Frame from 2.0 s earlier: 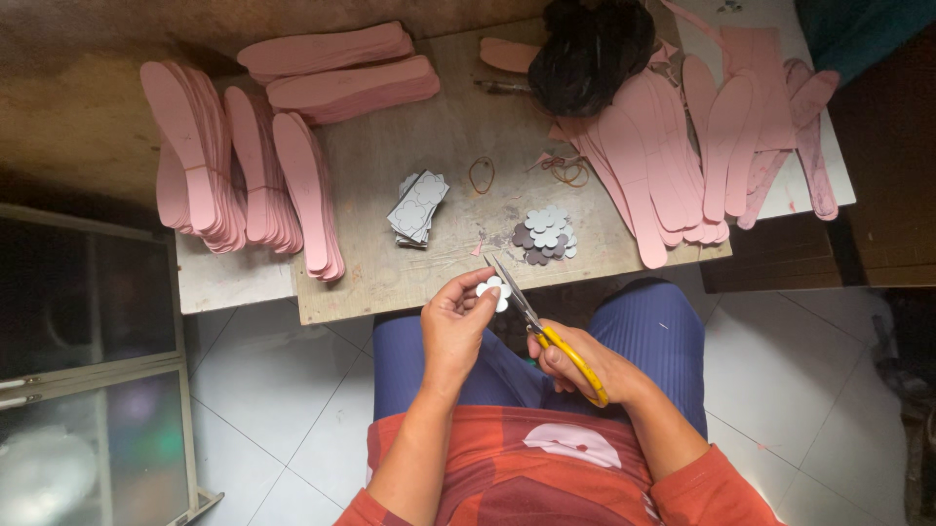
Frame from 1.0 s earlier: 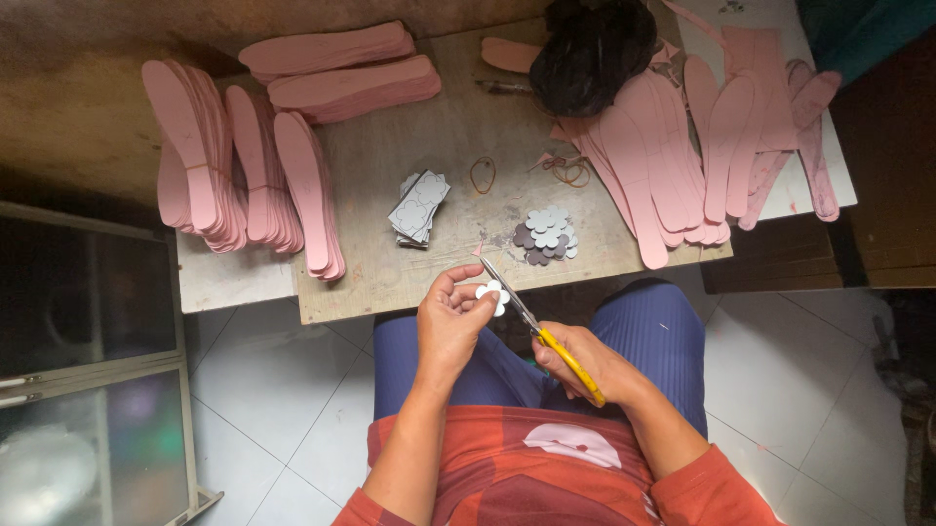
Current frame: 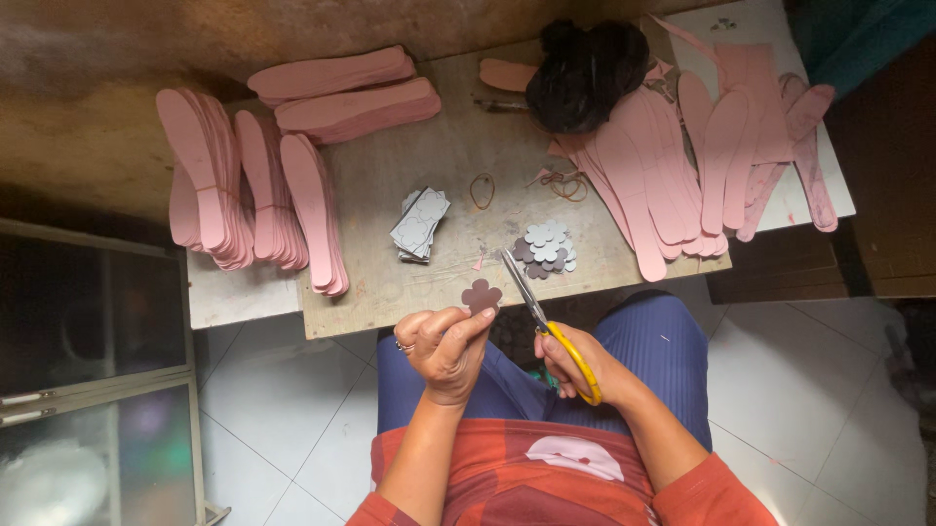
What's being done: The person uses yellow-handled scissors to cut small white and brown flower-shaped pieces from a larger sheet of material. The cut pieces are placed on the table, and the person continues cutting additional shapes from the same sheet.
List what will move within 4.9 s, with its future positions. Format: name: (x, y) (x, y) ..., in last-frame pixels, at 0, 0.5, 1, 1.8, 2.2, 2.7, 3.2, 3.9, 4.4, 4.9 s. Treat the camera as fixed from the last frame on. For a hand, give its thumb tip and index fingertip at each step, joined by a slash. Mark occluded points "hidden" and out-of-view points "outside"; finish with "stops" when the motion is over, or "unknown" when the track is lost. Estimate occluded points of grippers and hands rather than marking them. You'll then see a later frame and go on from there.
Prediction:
yellow-handled scissors: (543, 320) (556, 309) (563, 308) (584, 305) (536, 328) (537, 332) (541, 330) (541, 332) (542, 332) (548, 329)
white and brown flower cutout: (481, 297) (509, 267) (518, 275) (543, 303) (494, 291) (503, 290) (512, 295) (511, 295) (514, 300) (527, 305)
left hand: (492, 310)/(490, 317) (505, 276)/(480, 248) (505, 295)/(506, 291) (531, 313)/(533, 303) (495, 293)/(461, 255) (504, 296)/(479, 265) (515, 300)/(492, 271) (511, 301)/(494, 277) (516, 301)/(508, 285) (522, 303)/(520, 294)
right hand: (544, 338)/(543, 355) (557, 323)/(548, 342) (564, 320)/(548, 335) (564, 325)/(559, 320) (545, 352)/(524, 353) (536, 360)/(523, 352) (534, 355)/(532, 352) (537, 360)/(545, 359) (549, 361)/(526, 351) (558, 356)/(530, 349)

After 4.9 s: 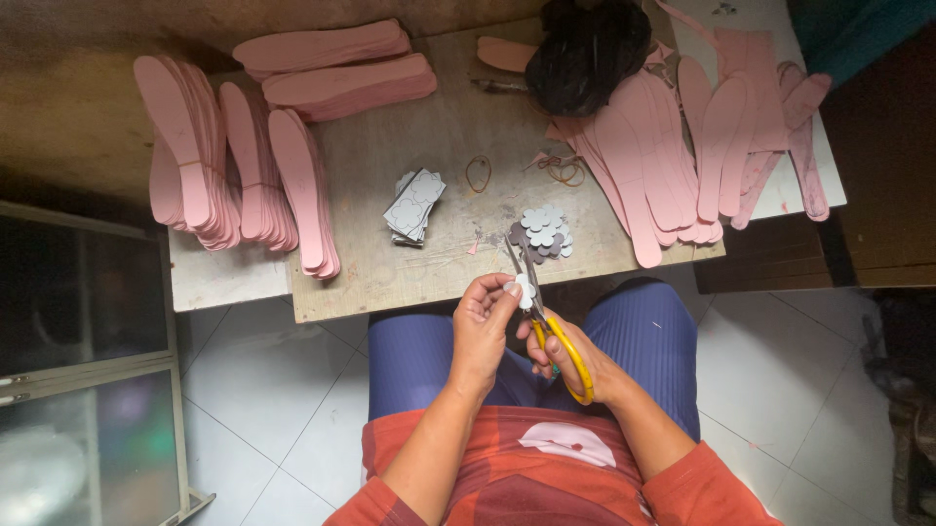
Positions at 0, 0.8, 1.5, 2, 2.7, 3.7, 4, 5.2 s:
white and brown flower cutout: (521, 291) (529, 294) (505, 285) (495, 276) (486, 282) (488, 283) (488, 282) (501, 294)
left hand: (516, 289)/(513, 280) (527, 295)/(524, 295) (502, 285)/(500, 277) (489, 282)/(491, 272) (486, 282)/(467, 274) (490, 286)/(472, 277) (490, 284)/(470, 275) (502, 292)/(495, 276)
right hand: (552, 342)/(523, 336) (549, 343)/(523, 327) (536, 327)/(543, 335) (530, 330)/(539, 338) (529, 337)/(522, 346) (523, 338)/(532, 353) stops

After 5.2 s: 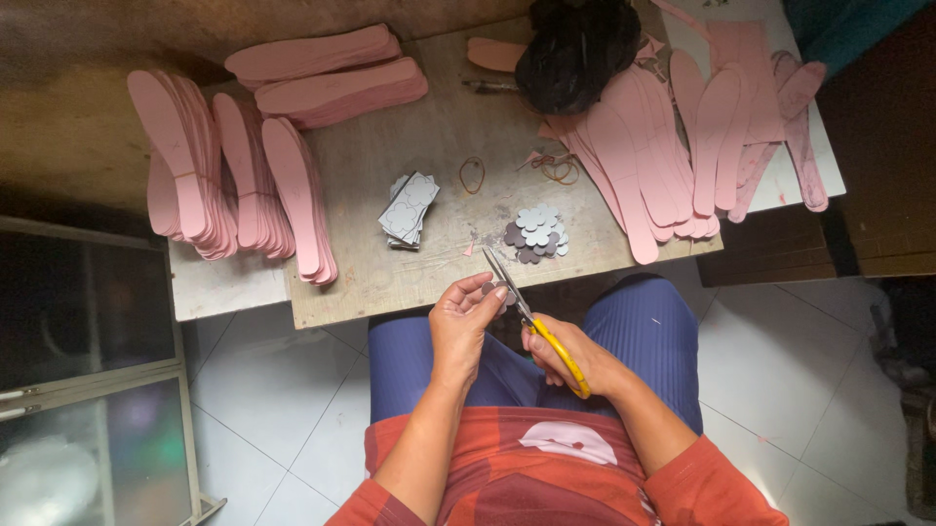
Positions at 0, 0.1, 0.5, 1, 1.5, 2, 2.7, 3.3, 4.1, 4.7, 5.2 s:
yellow-handled scissors: (529, 316) (529, 317) (530, 318) (529, 320) (530, 317) (530, 319) (536, 301) (530, 304) stops
white and brown flower cutout: (499, 294) (498, 295) (498, 296) (494, 300) (497, 299) (494, 299) (463, 281) (472, 276) (516, 246) stops
white card with flower outlines: (409, 205) (409, 205) (409, 205) (409, 205) (409, 205) (409, 205) (409, 205) (409, 205) (405, 209) (387, 204) (440, 278)
left hand: (500, 292)/(492, 276) (501, 293)/(492, 277) (499, 293)/(492, 279) (495, 295)/(488, 280) (498, 295)/(492, 281) (495, 295)/(489, 282) (460, 278)/(441, 261) (464, 272)/(451, 253) (413, 231)/(381, 206) (388, 218)/(370, 209) (430, 291)/(420, 271)
right hand: (528, 335)/(531, 347) (529, 335)/(530, 347) (529, 335)/(537, 352) (528, 337)/(542, 355) (541, 335)/(532, 353) (529, 338)/(540, 351) (531, 315)/(540, 339) (519, 317)/(540, 335) (515, 316)/(535, 331) (515, 316)/(535, 329) (526, 318)/(512, 328)

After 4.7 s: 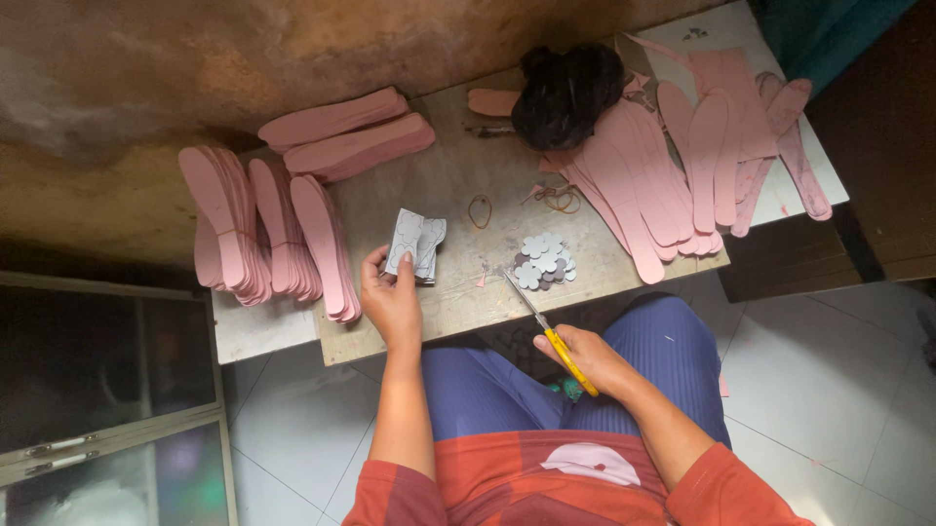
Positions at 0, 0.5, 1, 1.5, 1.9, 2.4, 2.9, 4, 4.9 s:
yellow-handled scissors: (543, 323) (542, 328) (551, 362) (558, 381) (575, 381) (575, 388) (573, 386) (566, 387) (563, 391)
white card with flower outlines: (405, 243) (458, 309) (493, 340) (503, 352) (515, 359) (512, 355) (517, 358) (512, 341) (512, 331)
left hand: (407, 256)/(391, 248) (450, 322)/(439, 304) (483, 347)/(456, 314) (532, 353)/(535, 350) (548, 361)/(557, 370) (543, 359)/(542, 349) (549, 363)/(550, 360) (536, 355)/(526, 337) (526, 354)/(508, 327)
right hand: (535, 341)/(557, 353) (544, 343)/(533, 353) (553, 384)/(543, 390) (566, 420)/(535, 390) (575, 415)/(558, 397) (579, 423)/(569, 415) (586, 431)/(564, 409) (576, 431)/(560, 410) (574, 432)/(572, 424)

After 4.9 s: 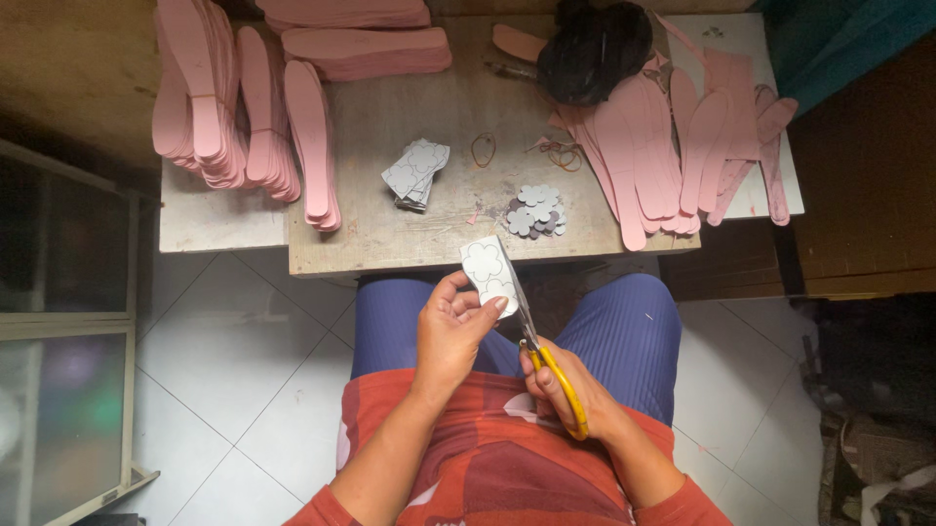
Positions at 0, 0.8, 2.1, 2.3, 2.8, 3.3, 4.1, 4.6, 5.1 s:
white card with flower outlines: (491, 276) (497, 277) (511, 281) (512, 282) (510, 282) (516, 290) (509, 319) (508, 320) (506, 308)
left hand: (499, 302)/(484, 275) (503, 303)/(486, 276) (497, 304)/(489, 279) (495, 303)/(489, 280) (492, 305)/(482, 273) (501, 311)/(483, 280) (533, 327)/(537, 330) (528, 331)/(531, 326) (526, 319)/(526, 317)
right hand: (540, 374)/(530, 373) (545, 374)/(519, 368) (539, 380)/(523, 377) (537, 381)/(529, 383) (546, 383)/(526, 381) (548, 382)/(511, 373) (554, 392)/(516, 324) (549, 383)/(518, 355) (551, 387)/(513, 328)

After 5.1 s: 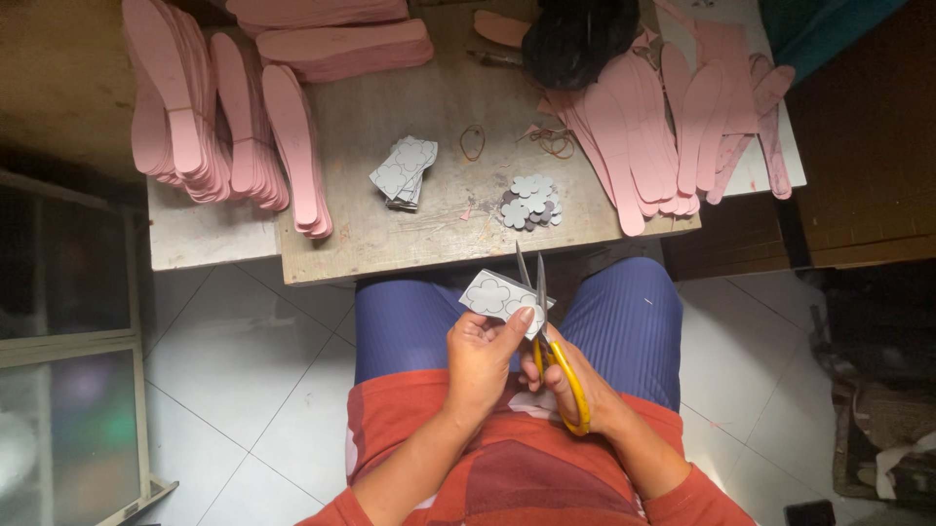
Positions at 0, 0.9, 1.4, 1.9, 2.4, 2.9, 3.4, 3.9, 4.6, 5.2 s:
white card with flower outlines: (505, 301) (497, 291) (504, 290) (500, 284) (502, 277) (516, 284) (523, 280) (531, 286) (529, 296) (534, 313)
left hand: (525, 311)/(527, 309) (512, 309)/(506, 297) (514, 308)/(507, 294) (504, 303)/(494, 282) (503, 302)/(486, 270) (520, 309)/(506, 277) (509, 305)/(487, 267) (518, 308)/(496, 270) (501, 303)/(469, 262) (508, 310)/(464, 254)
right hand: (554, 379)/(514, 320) (559, 370)/(527, 362) (555, 370)/(515, 349) (556, 369)/(524, 363) (546, 368)/(528, 366) (553, 371)/(524, 358) (559, 377)/(535, 372) (558, 377)/(527, 362) (552, 386)/(541, 379) (555, 388)/(542, 386)

